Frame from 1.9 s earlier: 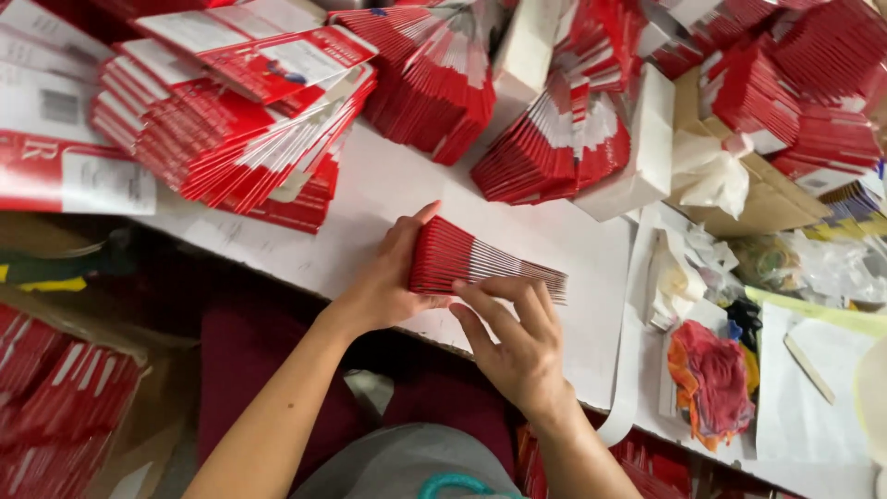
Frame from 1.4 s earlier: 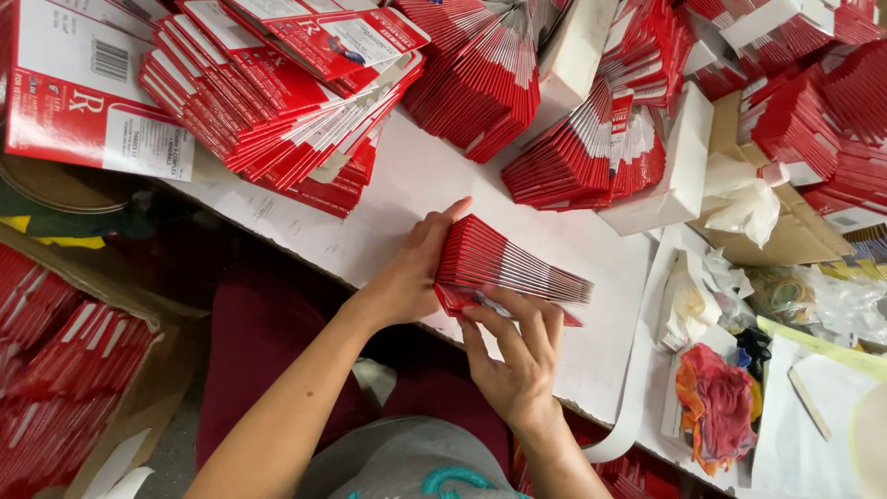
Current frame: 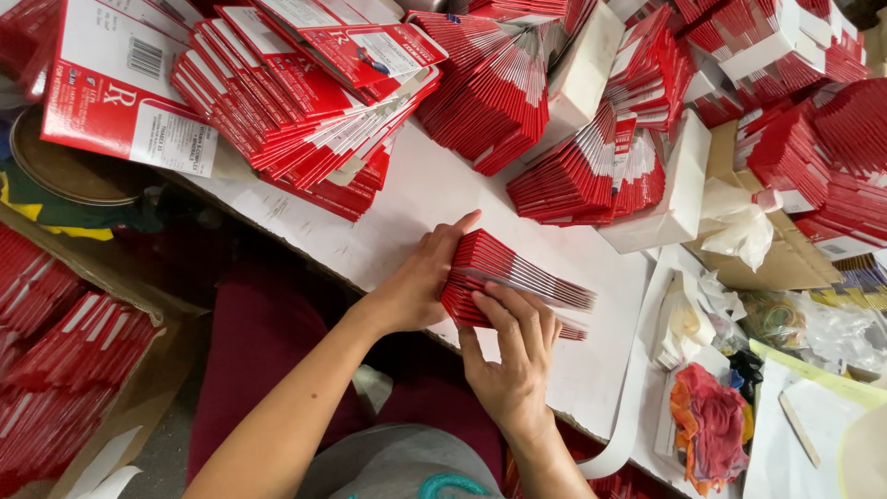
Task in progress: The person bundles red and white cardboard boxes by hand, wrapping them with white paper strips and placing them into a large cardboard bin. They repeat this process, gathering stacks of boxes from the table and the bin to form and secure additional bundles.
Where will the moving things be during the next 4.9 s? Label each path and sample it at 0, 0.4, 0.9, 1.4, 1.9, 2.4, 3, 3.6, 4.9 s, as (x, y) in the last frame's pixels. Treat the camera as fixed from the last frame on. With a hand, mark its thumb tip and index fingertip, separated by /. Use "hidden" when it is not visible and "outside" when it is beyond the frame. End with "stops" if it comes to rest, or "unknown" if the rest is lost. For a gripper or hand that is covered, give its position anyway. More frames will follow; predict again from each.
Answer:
stack of flat red and white boxes: (507, 281) (506, 282) (513, 269) (519, 267) (516, 264) (508, 245) (446, 251) (482, 216) (463, 257)
small stack of flat red and white boxes: hidden hidden hidden (548, 342) (620, 328) (646, 293) stops
left hand: (473, 300)/(474, 210) (452, 305)/(473, 209) (469, 336)/(495, 239) (480, 281)/(483, 250) (480, 279)/(481, 251) (455, 266)/(460, 230) (372, 344)/(329, 286) outside outside
right hand: (464, 319)/(480, 293) (455, 318)/(488, 268) (488, 323)/(489, 272) (538, 348)/(519, 320) (589, 324)/(579, 322) (611, 276)/(579, 246) (513, 210)/(494, 188) (498, 126)/(481, 106) (479, 244)/(476, 215)

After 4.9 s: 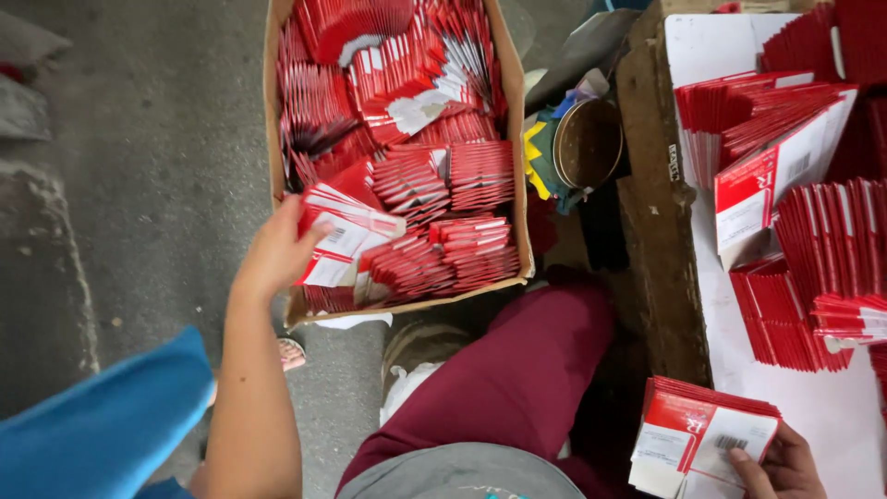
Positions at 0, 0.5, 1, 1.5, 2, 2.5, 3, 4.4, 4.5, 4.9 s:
stack of flat red and white boxes: (704, 438) (745, 489) outside outside outside (867, 496) (871, 469) outside stops
handful of flat red and white boxes: (346, 236) (503, 261) hidden hidden hidden hidden hidden hidden hidden hidden
left hand: (331, 226)/(305, 208) (473, 262)/(468, 197) outside/(837, 468) outside outside/(886, 440) outside/(884, 456) (817, 498)/(853, 427) (790, 490)/(817, 425) (790, 488)/(818, 425) (793, 484)/(821, 421)
right hand: (738, 448)/(761, 424) outside outside outside outside (824, 496)/outside (831, 490)/outside outside stops

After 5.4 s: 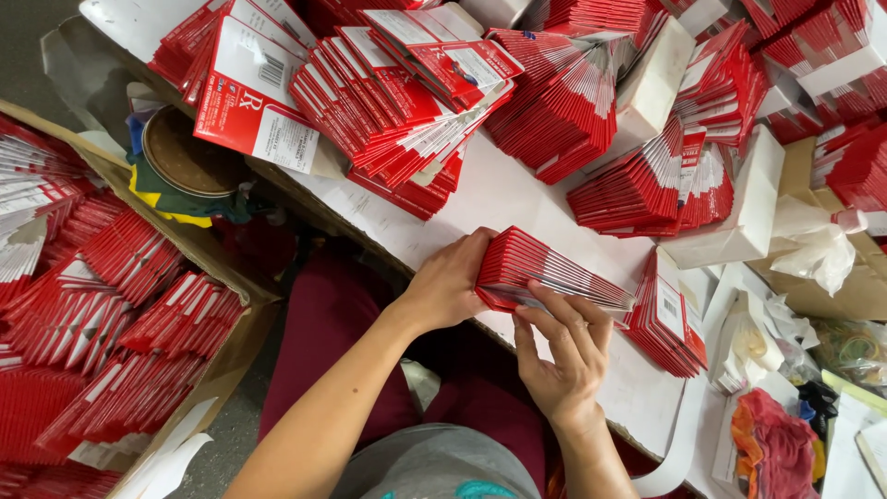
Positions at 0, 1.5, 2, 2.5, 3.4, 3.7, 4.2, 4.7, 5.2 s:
stack of flat red and white boxes: (546, 279) (543, 282) (536, 284) (556, 274) (529, 276) (528, 273) (537, 280) (536, 279) (524, 304)
small stack of flat red and white boxes: hidden hidden hidden (529, 337) (681, 333) (679, 327) (698, 308) stops
left hand: (511, 295)/(498, 243) (512, 309)/(500, 250) (504, 307)/(500, 251) (505, 282)/(499, 251) (501, 279)/(495, 262) (496, 277)/(496, 258) (494, 285)/(495, 259) (502, 286)/(501, 265) (306, 345)/(271, 318)
right hand: (520, 314)/(523, 309) (514, 314)/(528, 274) (503, 313)/(521, 270) (534, 360)/(533, 320) (713, 324)/(713, 321) (717, 313)/(744, 317) (539, 304)/(557, 246) (533, 287)/(540, 264) (520, 286)/(518, 255)

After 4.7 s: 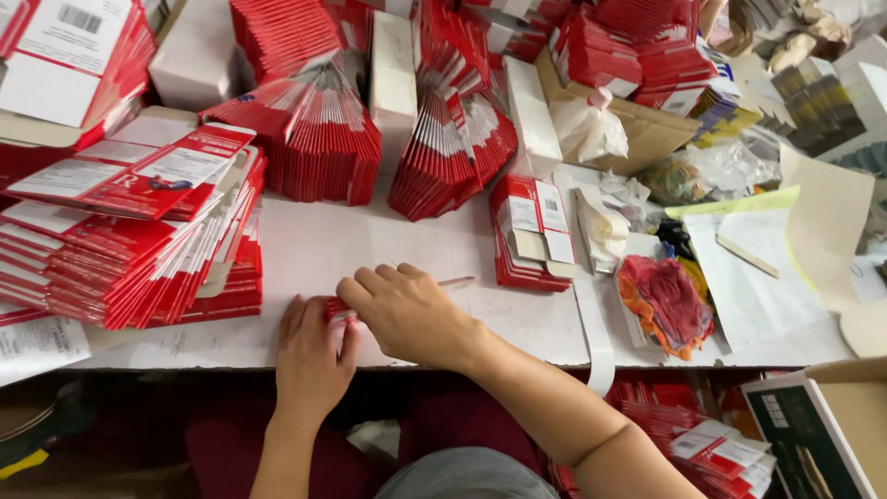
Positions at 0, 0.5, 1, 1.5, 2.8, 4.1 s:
stack of flat red and white boxes: (371, 302) (384, 324) (419, 285) (402, 294) (378, 295) (355, 327)
left hand: (353, 323)/(341, 305) outside outside outside outside outside
right hand: (365, 315)/(354, 295) (369, 312)/(354, 285) (419, 271)/(409, 256) (396, 278)/(393, 263) (371, 285)/(371, 263) (362, 325)/(352, 297)

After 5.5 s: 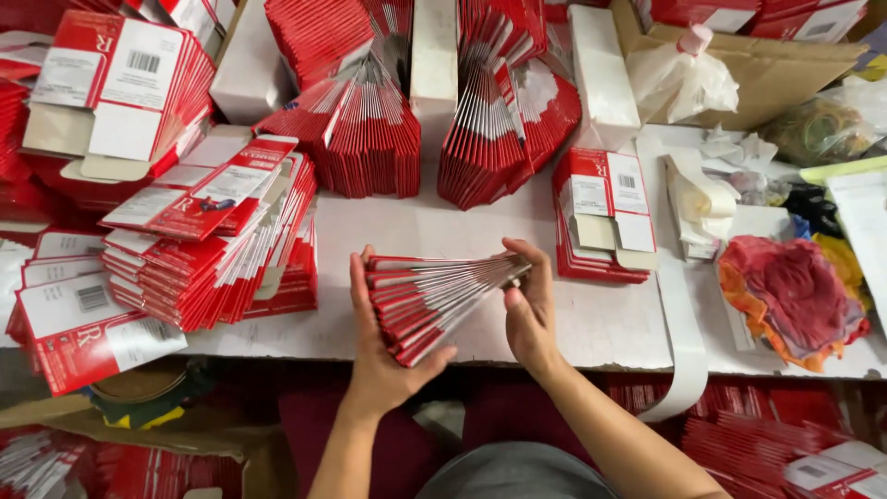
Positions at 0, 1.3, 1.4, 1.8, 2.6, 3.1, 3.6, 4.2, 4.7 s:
stack of flat red and white boxes: (437, 295) (440, 273) (440, 278) (431, 279) (423, 280) (444, 269) (444, 274) stops
left hand: (450, 347)/(352, 253) (456, 313)/(375, 241) (458, 312)/(368, 242) (438, 305)/(392, 260) (434, 317)/(396, 259) (442, 327)/(394, 257) (436, 322)/(392, 259) stops
right hand: (512, 290)/(513, 239) (517, 231)/(507, 224) (526, 233)/(512, 231) (425, 279)/(445, 226) (380, 347)/(368, 250) (428, 314)/(409, 303) (432, 325)/(416, 321) (433, 338)/(403, 311) (432, 334)/(404, 320)

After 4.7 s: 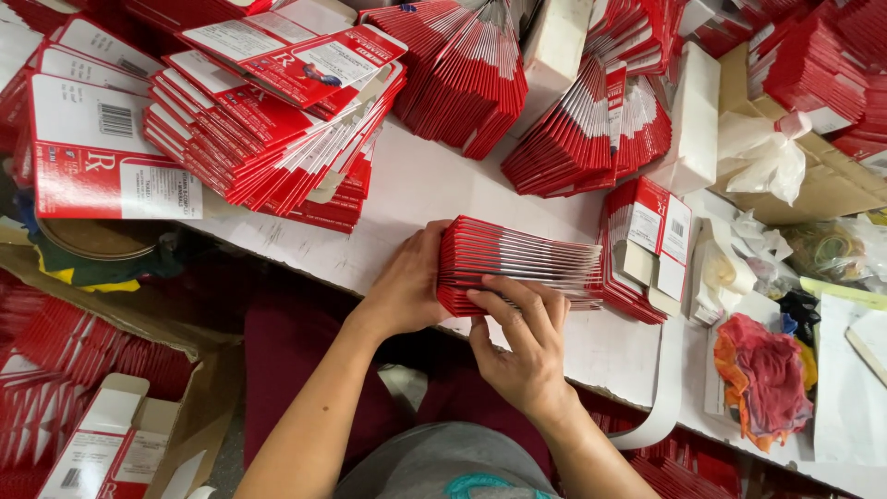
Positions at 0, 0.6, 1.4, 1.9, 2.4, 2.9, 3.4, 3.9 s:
small stack of flat red and white boxes: hidden hidden (532, 308) (563, 342) (663, 249) (657, 243) (668, 248) (668, 248)
left hand: (469, 298)/(458, 225) (470, 298)/(456, 222) (463, 349)/(469, 235) (460, 286)/(464, 239) (467, 282)/(466, 241) stops
right hand: (483, 316)/(474, 293) (477, 319)/(478, 261) (491, 336)/(493, 284) (565, 345)/(541, 318) (641, 281)/(629, 276) (636, 256)/(600, 233) (488, 285)/(487, 265) (486, 293)/(482, 285)

